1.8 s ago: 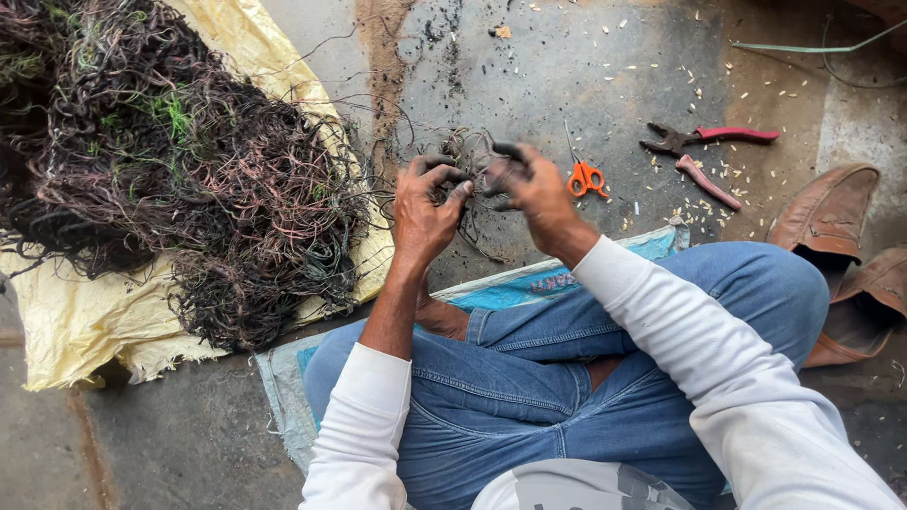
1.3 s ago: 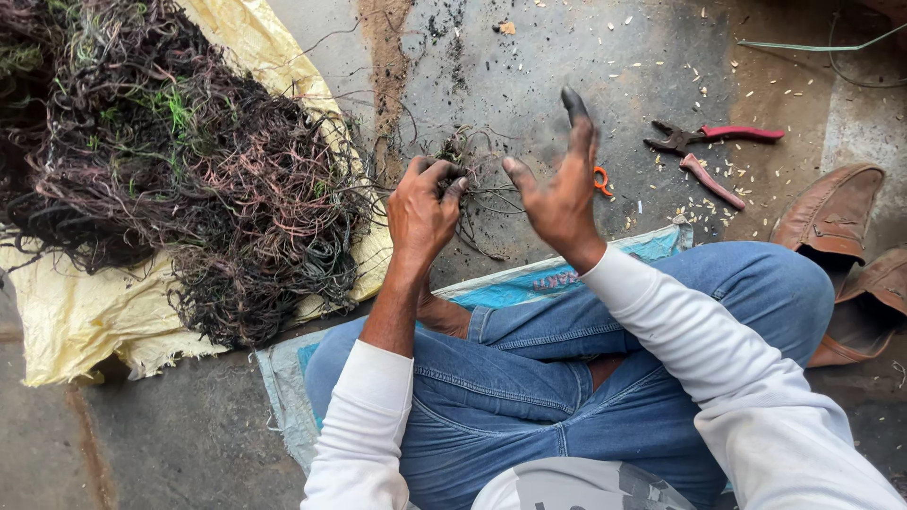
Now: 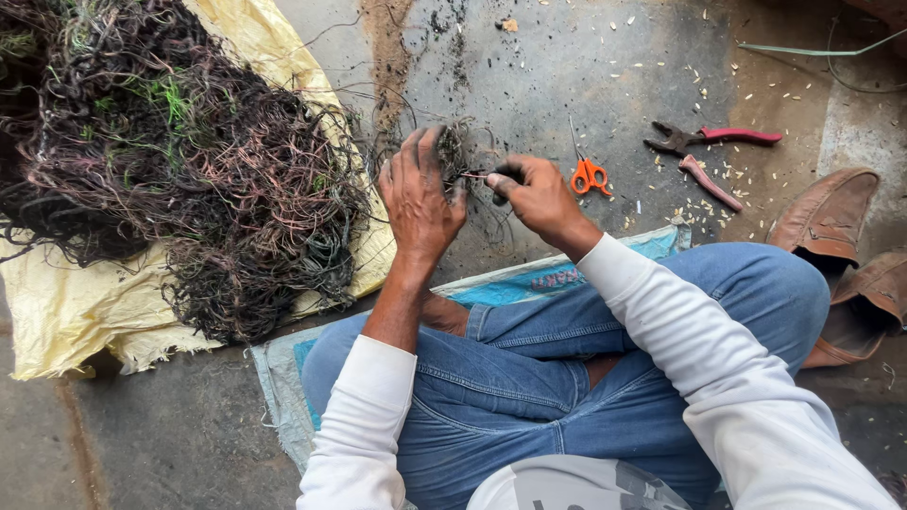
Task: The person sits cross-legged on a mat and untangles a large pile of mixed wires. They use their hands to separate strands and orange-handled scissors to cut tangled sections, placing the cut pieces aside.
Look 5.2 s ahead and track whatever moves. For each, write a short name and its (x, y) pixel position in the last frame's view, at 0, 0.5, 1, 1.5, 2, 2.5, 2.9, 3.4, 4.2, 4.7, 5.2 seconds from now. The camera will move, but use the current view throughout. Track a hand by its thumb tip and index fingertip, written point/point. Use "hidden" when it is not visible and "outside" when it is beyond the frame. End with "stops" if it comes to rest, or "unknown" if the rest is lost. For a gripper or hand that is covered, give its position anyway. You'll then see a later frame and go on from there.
orange-handled scissors: (584, 167) (584, 167) (584, 167) (583, 160) (565, 147) (595, 128) (637, 69) (657, 62) (726, 40) (715, 45) (515, 147)
small tangle of black wires: (456, 159) (452, 161) (448, 160) (445, 163) stops
left hand: (462, 184)/(437, 130) (450, 178)/(452, 197) (427, 178)/(427, 179) (421, 167)/(415, 184) (422, 169)/(415, 178) (426, 170)/(414, 182) (427, 170)/(414, 179) (424, 170)/(413, 182) (424, 169)/(413, 179) (420, 163)/(412, 171) (412, 159)/(405, 168)
right hand: (495, 179)/(493, 180) (479, 206)/(471, 194) (525, 196)/(501, 175) (589, 175)/(601, 158) (571, 164)/(573, 143) (599, 142)/(609, 117) (669, 96)/(667, 52) (643, 72)/(662, 44) (720, 54)/(750, 6) (745, 52)/(717, 38) (540, 138)/(516, 138)

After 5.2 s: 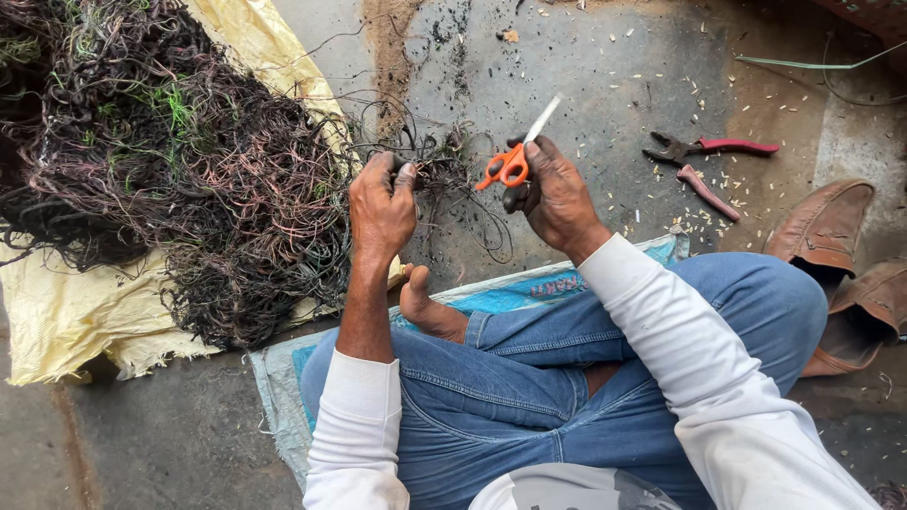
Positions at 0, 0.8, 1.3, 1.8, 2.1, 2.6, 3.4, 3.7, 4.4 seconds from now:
orange-handled scissors: (517, 156) (468, 222) (471, 229) (473, 224) (474, 222) (475, 222) (485, 230) (495, 218) (552, 170)
small tangle of black wires: (437, 163) (438, 149) (449, 150) (451, 154) (451, 155) (455, 155) (458, 152) (438, 134) (438, 134)
short copper wire piece: hidden hidden hidden hidden hidden hidden hidden (457, 199) (413, 151)
left hand: (408, 163)/(401, 171) (409, 168)/(406, 176) (419, 182)/(420, 182) (434, 199)/(432, 200) (440, 207)/(440, 199) (440, 207)/(440, 199) (442, 209)/(443, 201) (439, 205)/(445, 206) (406, 164)/(415, 154)
right hand: (539, 144)/(514, 143) (478, 235)/(458, 213) (495, 244)/(456, 231) (495, 235)/(453, 215) (493, 238)/(451, 209) (501, 238)/(455, 215) (504, 242)/(471, 228) (503, 230)/(482, 215) (554, 177)/(569, 173)

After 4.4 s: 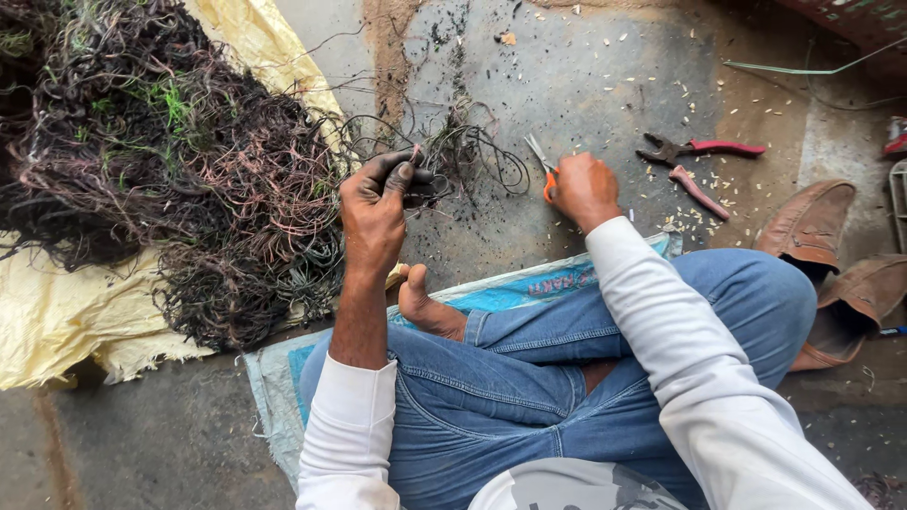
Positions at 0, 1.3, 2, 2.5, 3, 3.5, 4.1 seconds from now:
orange-handled scissors: (548, 174) (525, 195) stops
short copper wire piece: (415, 153) (453, 149) (466, 191) (485, 190) (482, 186) (452, 163) (468, 163)
left hand: (408, 165)/(417, 156) (451, 166)/(456, 162) (466, 206)/(466, 187) (488, 194)/(485, 175) (489, 189)/(498, 179) (465, 155)/(489, 150) (470, 147)/(484, 147)
right hand: (551, 181)/(566, 177) (482, 211)/(485, 196) (470, 197)/(474, 186) (497, 211)/(478, 193) (490, 198)/(474, 185) (477, 188)/(442, 159) (472, 239)/(460, 183)

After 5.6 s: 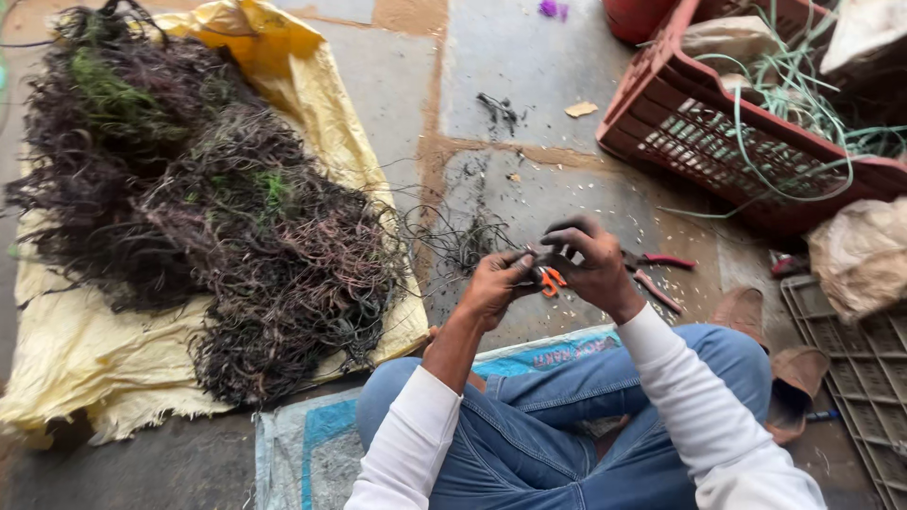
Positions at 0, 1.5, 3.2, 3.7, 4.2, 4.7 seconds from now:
right hand: (545, 262)/(548, 244) (550, 278)/(543, 250) outside outside (606, 226)/(613, 192) (572, 203)/(575, 178)

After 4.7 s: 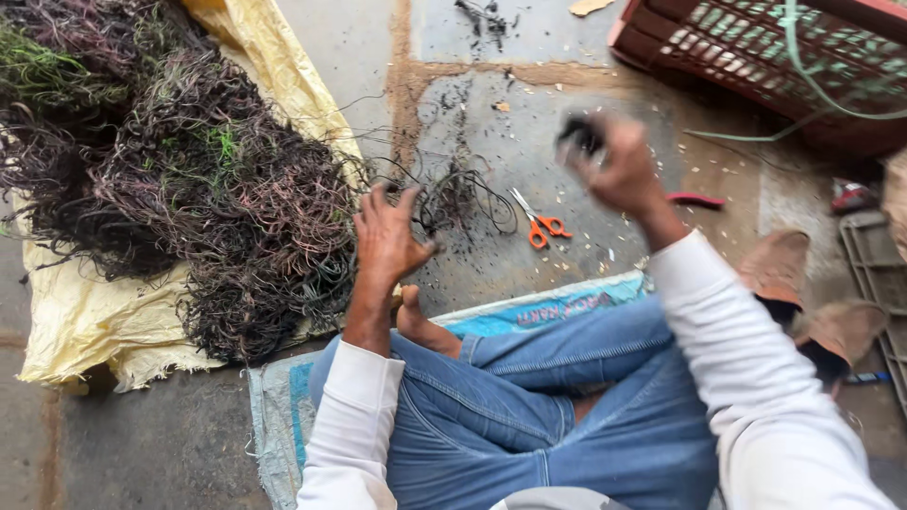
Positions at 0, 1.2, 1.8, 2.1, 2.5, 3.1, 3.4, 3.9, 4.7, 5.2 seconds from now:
small tangle of black wires: (451, 198) (425, 166) (420, 158) (422, 152) (439, 156) (479, 143) (500, 148) (501, 152) (510, 152) (503, 162)
left hand: (437, 245)/(415, 188) (378, 186)/(370, 154) (396, 188)/(394, 175) (410, 184)/(422, 177) (405, 175)/(359, 150) (275, 174)/(281, 167) (220, 196)/(227, 187) (235, 176)/(234, 163) (454, 193)/(445, 177) (467, 200)/(471, 194)
right hand: (554, 161)/(559, 126) (535, 176)/(534, 165) (501, 185)/(511, 158) (433, 158)/(434, 91) (475, 102)/(466, 92) (539, 88)/(537, 82) (580, 97)/(581, 95) (588, 102)/(590, 96) (583, 105)/(586, 100) (585, 108)/(584, 105)

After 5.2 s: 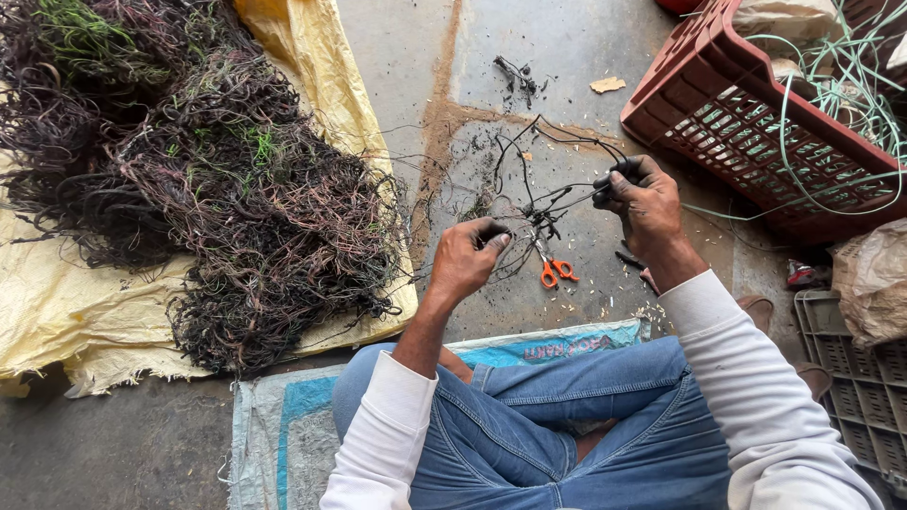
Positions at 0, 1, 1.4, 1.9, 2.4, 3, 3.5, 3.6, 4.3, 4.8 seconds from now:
small tangle of black wires: (536, 210) (516, 212) (519, 217) (519, 216) (520, 213) (523, 211) (519, 210) (514, 209) (501, 221) (510, 173)
left hand: (504, 239)/(505, 234) (503, 226)/(505, 217) (505, 231)/(510, 222) (505, 218)/(500, 220) (474, 208)/(477, 206) (500, 217)/(507, 215) (509, 226)/(517, 222) (504, 222)/(511, 222) (518, 233)/(517, 228) (498, 210)/(496, 206)
right hand: (615, 174)/(614, 172) (582, 211)/(600, 196) (516, 209)/(515, 206) (524, 210)/(525, 208) (532, 204)/(535, 204) (547, 211)/(545, 210) (540, 213)/(544, 210) (535, 213)/(552, 208) (502, 217)/(518, 197) (521, 181)/(528, 162)

